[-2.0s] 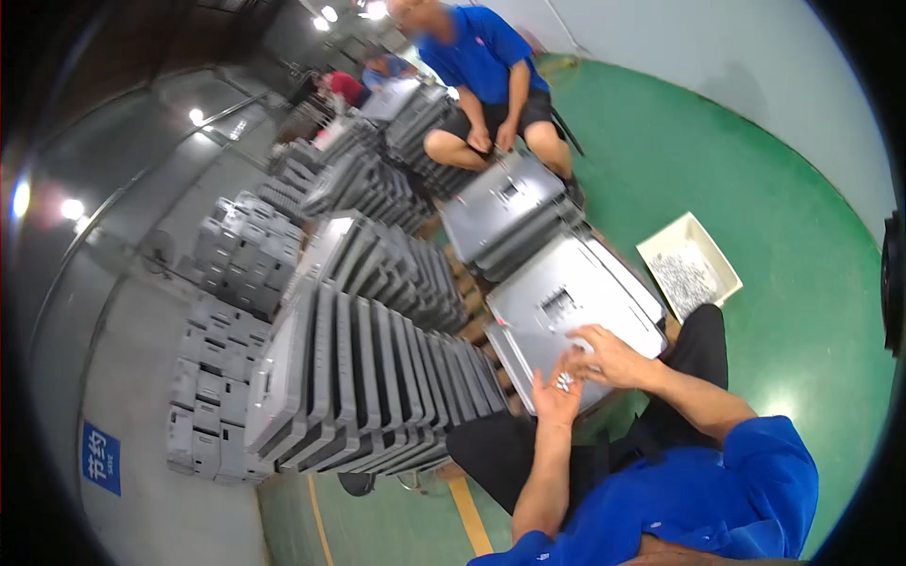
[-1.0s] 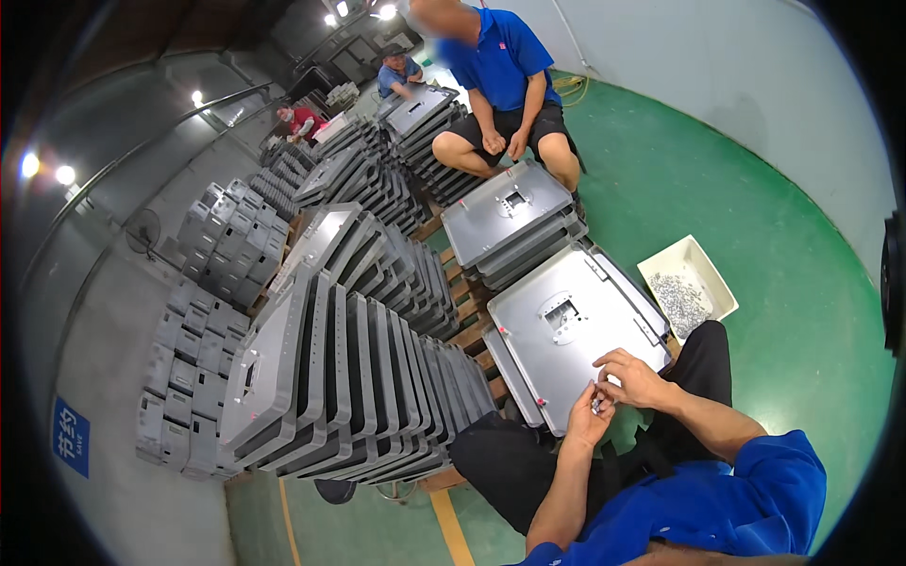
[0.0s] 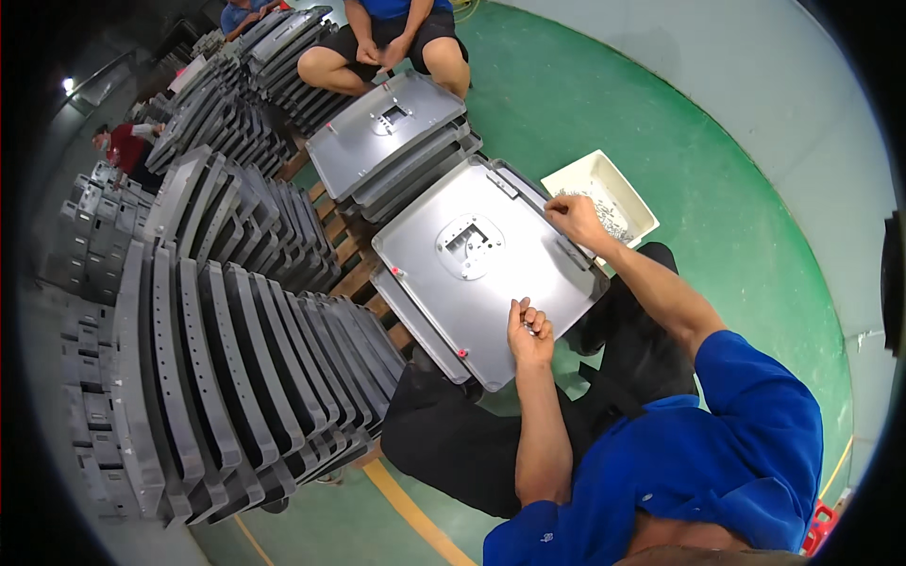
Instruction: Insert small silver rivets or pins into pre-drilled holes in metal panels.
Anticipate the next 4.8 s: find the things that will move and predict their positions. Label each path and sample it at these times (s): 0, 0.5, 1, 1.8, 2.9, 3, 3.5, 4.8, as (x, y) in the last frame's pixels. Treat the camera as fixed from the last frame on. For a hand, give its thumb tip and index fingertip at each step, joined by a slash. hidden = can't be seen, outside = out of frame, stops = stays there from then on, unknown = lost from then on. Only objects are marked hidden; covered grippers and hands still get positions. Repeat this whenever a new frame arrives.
left hand: (512, 302)/(525, 302) (507, 305)/(520, 303) (510, 304)/(524, 304) (510, 305)/(523, 306) (492, 307)/(511, 285) (497, 308)/(512, 288) (504, 303)/(516, 295) unknown
right hand: (549, 212)/(550, 209) (511, 180)/(510, 175) (505, 179)/(503, 175) (508, 178)/(505, 178) (530, 313)/(515, 304) (528, 313)/(512, 304) (521, 303)/(507, 293) (513, 181)/(509, 179)

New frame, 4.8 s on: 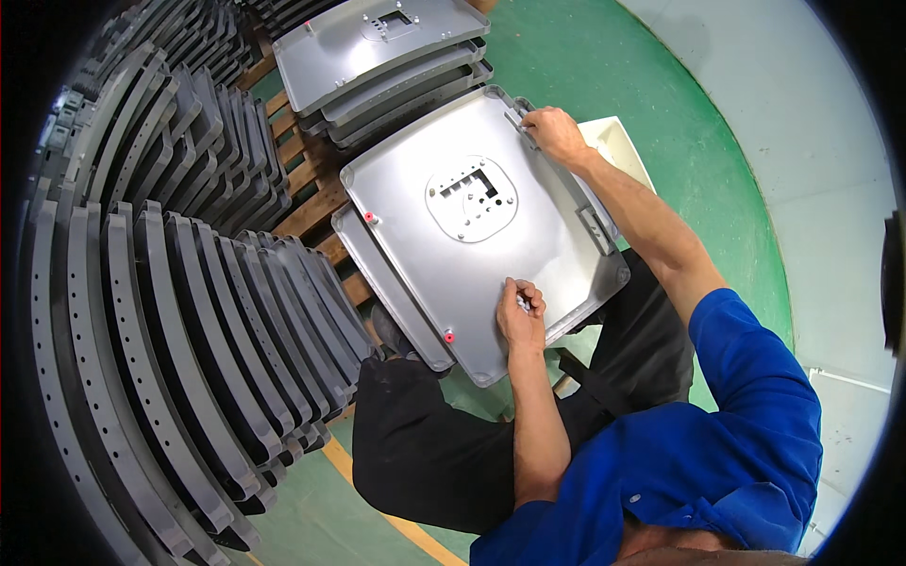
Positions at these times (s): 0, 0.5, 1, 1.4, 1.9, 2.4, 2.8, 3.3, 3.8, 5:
handful of small silver rivets: hidden (524, 303) (525, 301) (532, 308) (539, 311) hidden hidden hidden (542, 299) (550, 309)
right hand: (533, 128)/(527, 124) (531, 128)/(527, 128) (533, 230)/(514, 216) (548, 311)/(536, 297) (584, 256)/(577, 249) (602, 229)/(596, 223) (602, 231)/(594, 226) (596, 231)/(593, 228) (577, 294)/(567, 278) (564, 316)/(563, 305)

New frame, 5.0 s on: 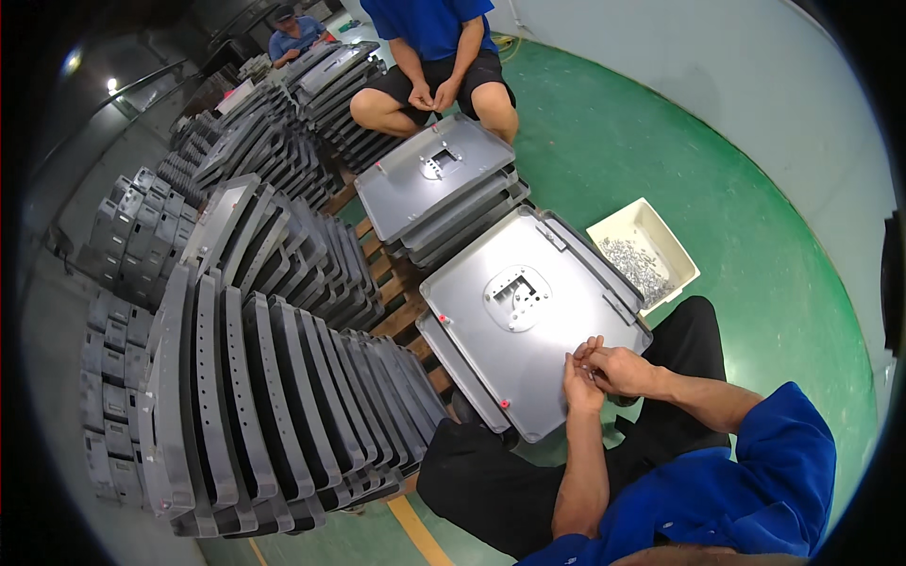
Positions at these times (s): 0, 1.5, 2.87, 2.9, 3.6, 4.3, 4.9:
gray metal panel with square cutout: (160, 389) (160, 389) (160, 389) (160, 389) (164, 417) (166, 408) (164, 415)
left hand: (567, 354)/(587, 347) (559, 360)/(570, 372) (392, 556)/(416, 551) (376, 560)/(398, 554) (159, 511)/(182, 527) (178, 497)/(190, 500) (157, 501)/(173, 515)
right hand: (595, 377)/(594, 368) (630, 309)/(625, 305) (631, 293)/(629, 286) (631, 292)/(630, 285) (262, 292)/(275, 280) (141, 375)/(170, 328) (171, 410)/(195, 356)

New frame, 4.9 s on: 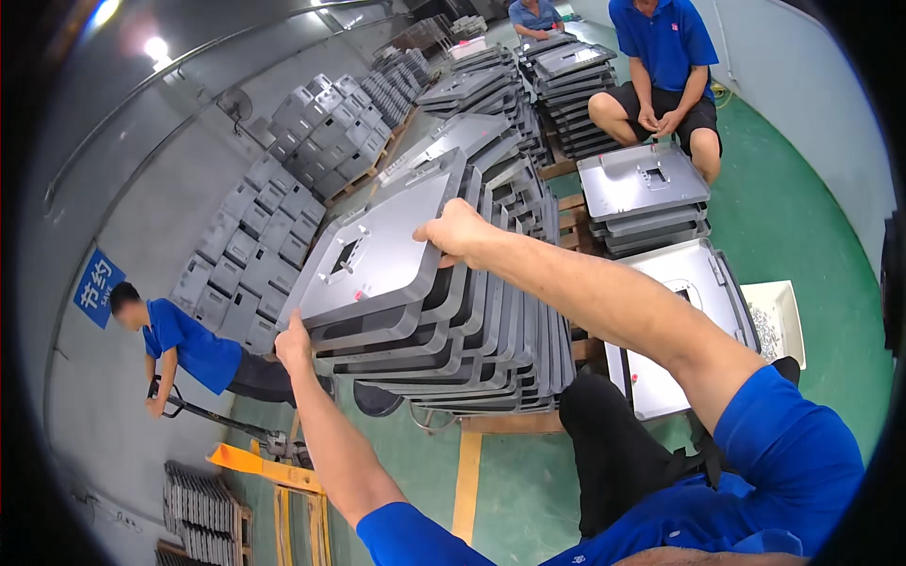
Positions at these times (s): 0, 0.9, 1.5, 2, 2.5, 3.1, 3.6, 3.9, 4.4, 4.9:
gray metal panel with square cutout: (361, 252) (367, 227) (595, 209) (675, 317) (667, 329) (663, 336) (662, 335) (671, 331) stops
handful of small silver rivets: hidden hidden hidden hidden hidden hidden hidden (649, 387) (667, 356) (669, 333)
left hand: (293, 314)/(294, 334) (286, 280)/(283, 290) (487, 294)/(488, 290) (610, 380)/(605, 390) (614, 399)/(605, 408) (619, 406)/(619, 412) (625, 399)/(632, 412) (624, 361)/(653, 364) (646, 336)/(674, 322) (665, 314)/(681, 309)
right hand: (415, 237)/(447, 216) (448, 204)/(448, 205) (740, 244)/(719, 213) (767, 323)/(755, 295) (756, 328)/(744, 301) (750, 333)/(741, 309) (749, 330)/(744, 308) (750, 316)/(752, 296) (678, 371)/(680, 360) (680, 341)/(679, 334)

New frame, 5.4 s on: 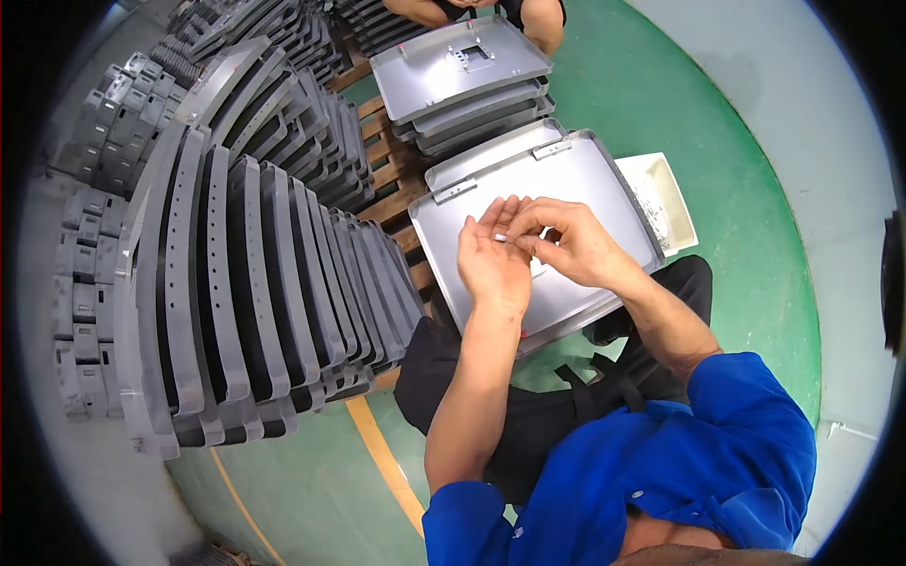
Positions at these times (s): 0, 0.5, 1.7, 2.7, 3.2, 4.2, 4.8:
handful of small silver rivets: (501, 238) hidden hidden hidden (465, 249) hidden hidden
left hand: (468, 219)/(503, 202) (485, 213)/(499, 215) (553, 222)/(566, 247) (475, 214)/(511, 214) (411, 236)/(464, 204) (546, 235)/(562, 239) unknown
right hand: (528, 241)/(519, 234) (507, 221)/(504, 206) (468, 183)/(468, 179) (468, 174)/(468, 166) (484, 248)/(471, 234) (462, 183)/(461, 183) (467, 182)/(462, 182)

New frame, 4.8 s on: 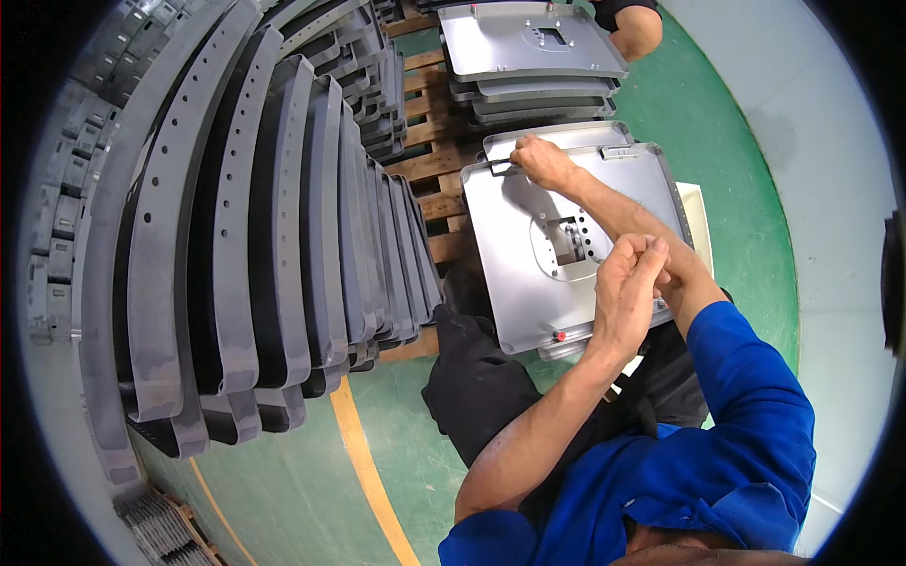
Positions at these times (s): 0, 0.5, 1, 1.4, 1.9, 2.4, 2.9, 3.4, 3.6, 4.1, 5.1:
handful of small silver rivets: hidden hidden hidden hidden hidden hidden (643, 267) (668, 262) (674, 259) (704, 219) (675, 260)
right hand: (527, 162)/(520, 160) (512, 167)/(516, 167) (503, 172)/(510, 171) (527, 166)/(525, 161) (723, 244)/(722, 237) (662, 262)/(656, 238) (643, 269)/(638, 265) (666, 256)/(665, 256) (671, 253)/(672, 255) (703, 213)/(701, 209) (693, 271)/(689, 262)

